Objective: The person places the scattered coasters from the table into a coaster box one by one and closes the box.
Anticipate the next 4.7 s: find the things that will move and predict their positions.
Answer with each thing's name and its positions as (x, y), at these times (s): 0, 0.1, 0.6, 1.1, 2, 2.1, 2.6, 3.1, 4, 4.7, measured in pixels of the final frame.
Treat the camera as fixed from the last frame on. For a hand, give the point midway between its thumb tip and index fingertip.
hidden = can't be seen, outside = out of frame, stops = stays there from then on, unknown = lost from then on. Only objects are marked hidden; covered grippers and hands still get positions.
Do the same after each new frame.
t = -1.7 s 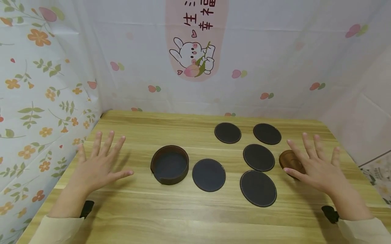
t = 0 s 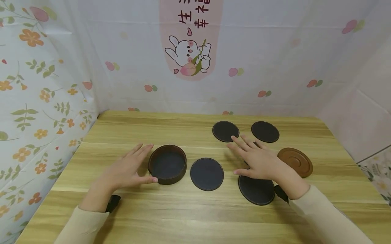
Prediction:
round black coaster: (207, 174) (207, 174) (207, 174) (207, 174) (207, 174) (207, 174) (210, 168) (205, 164) (181, 160) (167, 161)
right hand: (232, 159) (229, 160) (217, 171) (208, 178) (206, 179) (207, 178) (210, 171) (206, 167) (181, 164) (167, 165)

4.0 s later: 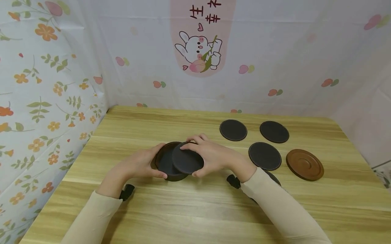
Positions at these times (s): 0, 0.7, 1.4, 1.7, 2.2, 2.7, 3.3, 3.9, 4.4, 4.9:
round black coaster: (188, 158) (174, 158) (172, 159) (175, 161) stops
right hand: (188, 162) (174, 161) (173, 162) (176, 159) (196, 156) (219, 156) (244, 166) (255, 184) (258, 189) (257, 186)

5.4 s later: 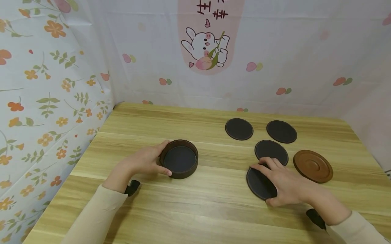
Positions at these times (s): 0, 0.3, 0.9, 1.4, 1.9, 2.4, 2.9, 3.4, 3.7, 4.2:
round black coaster: (265, 183) (261, 181) (247, 177) (234, 172) (222, 167) (207, 162) (190, 157) (179, 155) (176, 156) (176, 156)
right hand: (261, 184) (258, 182) (245, 177) (232, 173) (219, 168) (204, 163) (189, 158) (178, 156) (174, 158) (174, 160)

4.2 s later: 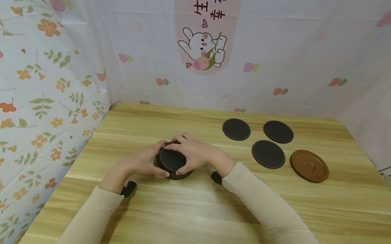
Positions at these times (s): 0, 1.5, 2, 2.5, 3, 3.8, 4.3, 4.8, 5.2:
right hand: (171, 161) (204, 152) (230, 150) (248, 150) (258, 151) (261, 156) stops

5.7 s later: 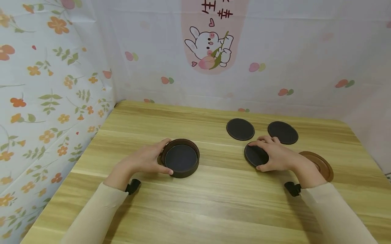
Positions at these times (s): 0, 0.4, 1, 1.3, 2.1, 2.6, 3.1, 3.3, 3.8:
round black coaster: (259, 155) (248, 153) (233, 152) (225, 150) (202, 148) (188, 152) (180, 154) (179, 155) (177, 156)
right hand: (255, 157) (244, 155) (229, 154) (221, 152) (199, 152) (185, 156) (178, 158) (176, 159) (174, 160)

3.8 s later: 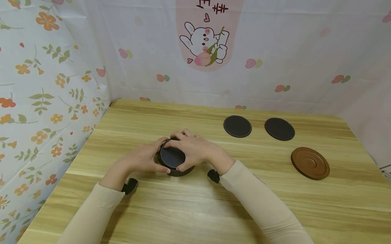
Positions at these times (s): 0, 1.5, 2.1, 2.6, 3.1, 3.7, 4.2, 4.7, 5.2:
right hand: (171, 158) (202, 143) (220, 130) (230, 125) (235, 126) (234, 128) (234, 128) (236, 131) (234, 132)

